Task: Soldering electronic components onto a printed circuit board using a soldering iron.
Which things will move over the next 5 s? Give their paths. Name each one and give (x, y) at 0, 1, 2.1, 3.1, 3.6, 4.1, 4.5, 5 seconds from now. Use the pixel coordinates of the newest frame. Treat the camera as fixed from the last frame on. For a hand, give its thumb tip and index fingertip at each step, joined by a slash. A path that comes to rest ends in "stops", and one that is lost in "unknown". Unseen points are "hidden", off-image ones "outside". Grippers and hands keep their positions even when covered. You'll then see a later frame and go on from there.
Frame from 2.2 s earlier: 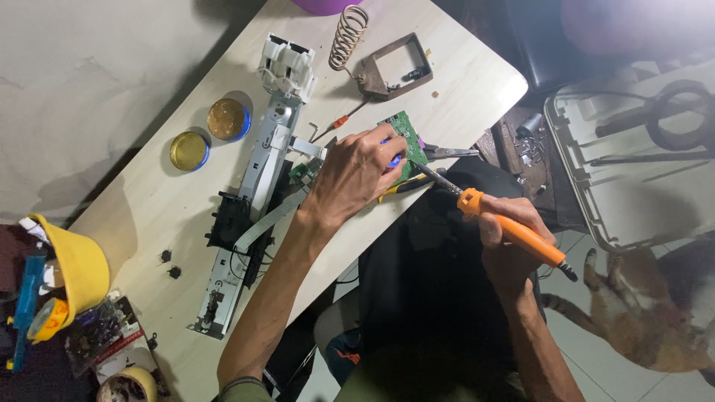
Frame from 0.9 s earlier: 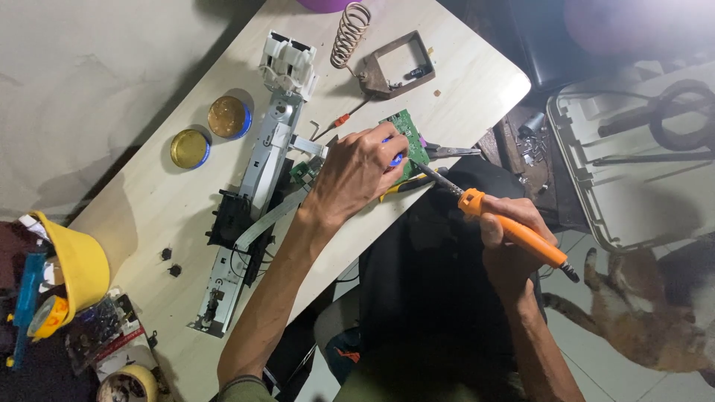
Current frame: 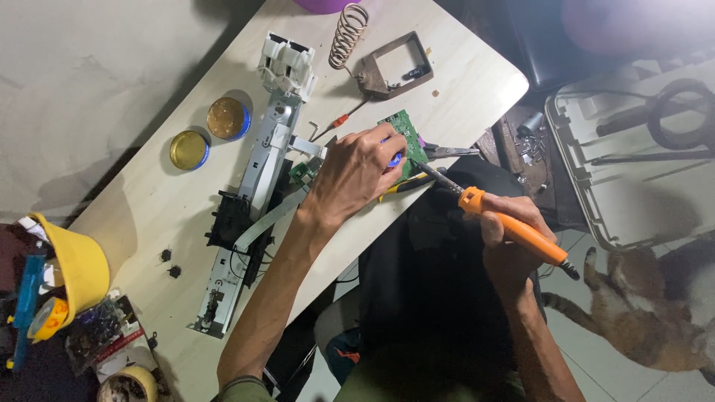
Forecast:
right hand: (487, 212)/(501, 199) (487, 212)/(501, 197) (489, 211)/(507, 200) (478, 206)/(488, 203) (485, 214)/(501, 202) stops

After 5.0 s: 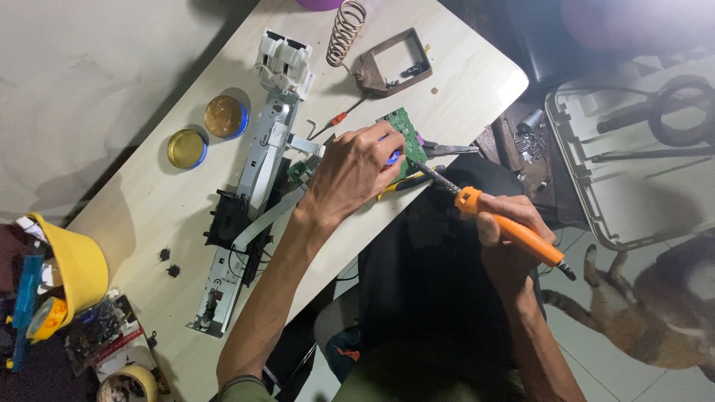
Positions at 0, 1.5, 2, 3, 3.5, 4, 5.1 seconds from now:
orange soldering iron: (492, 217) (492, 217) (492, 218) (505, 213) (505, 204) (327, 193) (256, 120)
blue solder wire spool: (391, 153) (391, 153) (391, 154) (390, 154) (290, 135) outside (73, 143)
left hand: (401, 154)/(403, 151) (400, 153)/(405, 153) (399, 153)/(405, 151) (400, 155)/(401, 148) (320, 132)/(315, 131) outside (88, 153)/(78, 134)
right hand: (485, 211)/(497, 197) (482, 213)/(497, 199) (483, 214)/(497, 199) (502, 212)/(513, 196) (506, 215)/(513, 186) (305, 216)/(331, 199) (233, 127)/(236, 117)

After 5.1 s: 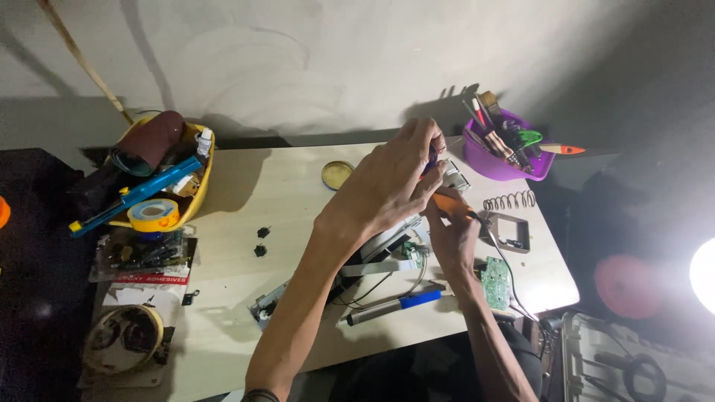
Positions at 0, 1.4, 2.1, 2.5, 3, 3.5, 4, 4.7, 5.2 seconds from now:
orange soldering iron: (445, 202) (580, 345) (569, 339) (572, 356) (565, 340) (561, 333) (566, 344) (570, 348) (560, 348)
blue solder wire spool: (430, 157) (475, 255) (481, 268) (466, 280) (482, 275) (487, 268) (486, 271) (487, 280) (475, 279)
left hand: (439, 170)/(435, 156) (488, 259)/(482, 258) (488, 273)/(486, 272) (474, 284)/(471, 286) (494, 282)/(490, 276) (499, 275)/(494, 273) (494, 279)/(493, 278) (497, 286)/(499, 285) (485, 284)/(489, 283)
right hand: (427, 195)/(428, 190) (574, 338)/(576, 328) (571, 351)/(570, 332) (596, 346)/(598, 324) (574, 342)/(575, 326) (567, 336)/(566, 324) (589, 356)/(567, 333) (589, 356)/(565, 334) (581, 357)/(557, 336)

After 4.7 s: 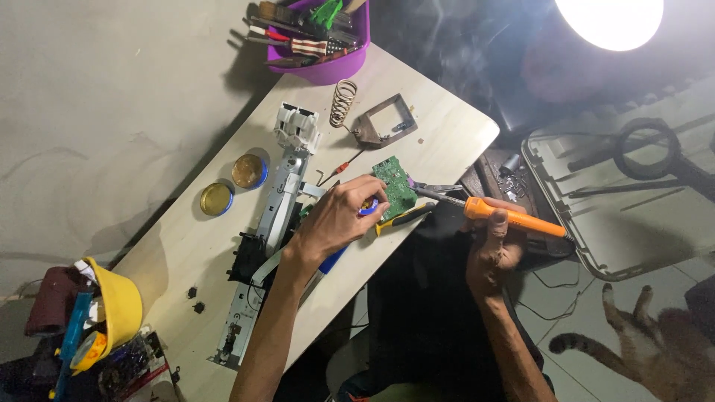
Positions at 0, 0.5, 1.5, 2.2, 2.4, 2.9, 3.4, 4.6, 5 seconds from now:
right hand: (505, 210)/(484, 197) (504, 214)/(483, 202) (506, 220)/(486, 201) (495, 210)/(481, 201) (495, 210)/(479, 202) (498, 211)/(482, 201) (496, 208)/(487, 196) (493, 208)/(479, 194) (508, 206)/(500, 191)

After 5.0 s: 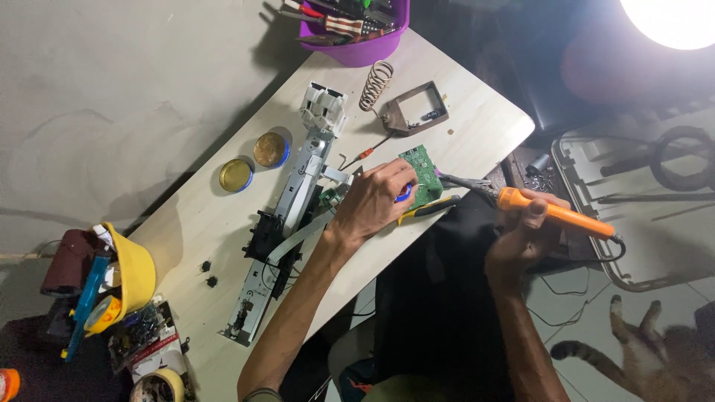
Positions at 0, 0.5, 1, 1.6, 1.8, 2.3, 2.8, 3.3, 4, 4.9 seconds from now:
orange soldering iron: (525, 203) (518, 204) (511, 201) (510, 201) (515, 201) (511, 201) stops
right hand: (543, 204)/(534, 188) (537, 202)/(521, 190) (524, 200)/(509, 191) (527, 199)/(511, 190) (533, 202)/(516, 188) (529, 199)/(514, 187) (527, 197)/(510, 187) (530, 196)/(515, 186) (526, 195)/(509, 185) (524, 196)/(508, 187)

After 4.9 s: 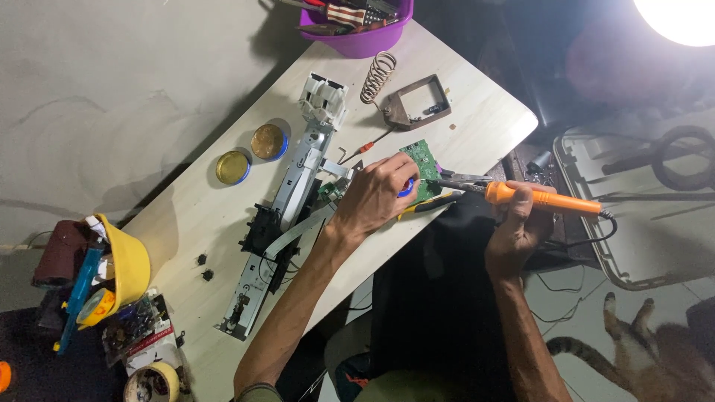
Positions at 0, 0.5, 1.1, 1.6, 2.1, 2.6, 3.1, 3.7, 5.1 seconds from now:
orange soldering iron: (513, 195) (513, 196) (513, 195) (514, 195) (513, 196) (516, 197) (517, 207) (465, 252) (456, 252)
blue solder wire spool: (406, 186) (405, 187) (406, 186) (407, 186) (406, 183) (404, 182) (394, 176) (378, 182) (380, 170)
left hand: (418, 182)/(419, 180) (418, 181)/(417, 180) (419, 181)/(418, 180) (419, 181)/(419, 181) (417, 181)/(420, 182) (419, 179)/(414, 179) (399, 182)/(404, 170) (401, 177)/(405, 162) (405, 164)/(405, 150)
right hand: (527, 194)/(511, 185) (530, 194)/(513, 185) (530, 193)/(515, 184) (531, 193)/(514, 185) (528, 193)/(512, 185) (533, 196)/(513, 185) (507, 210)/(520, 187) (451, 257)/(461, 248) (445, 252)/(450, 248)

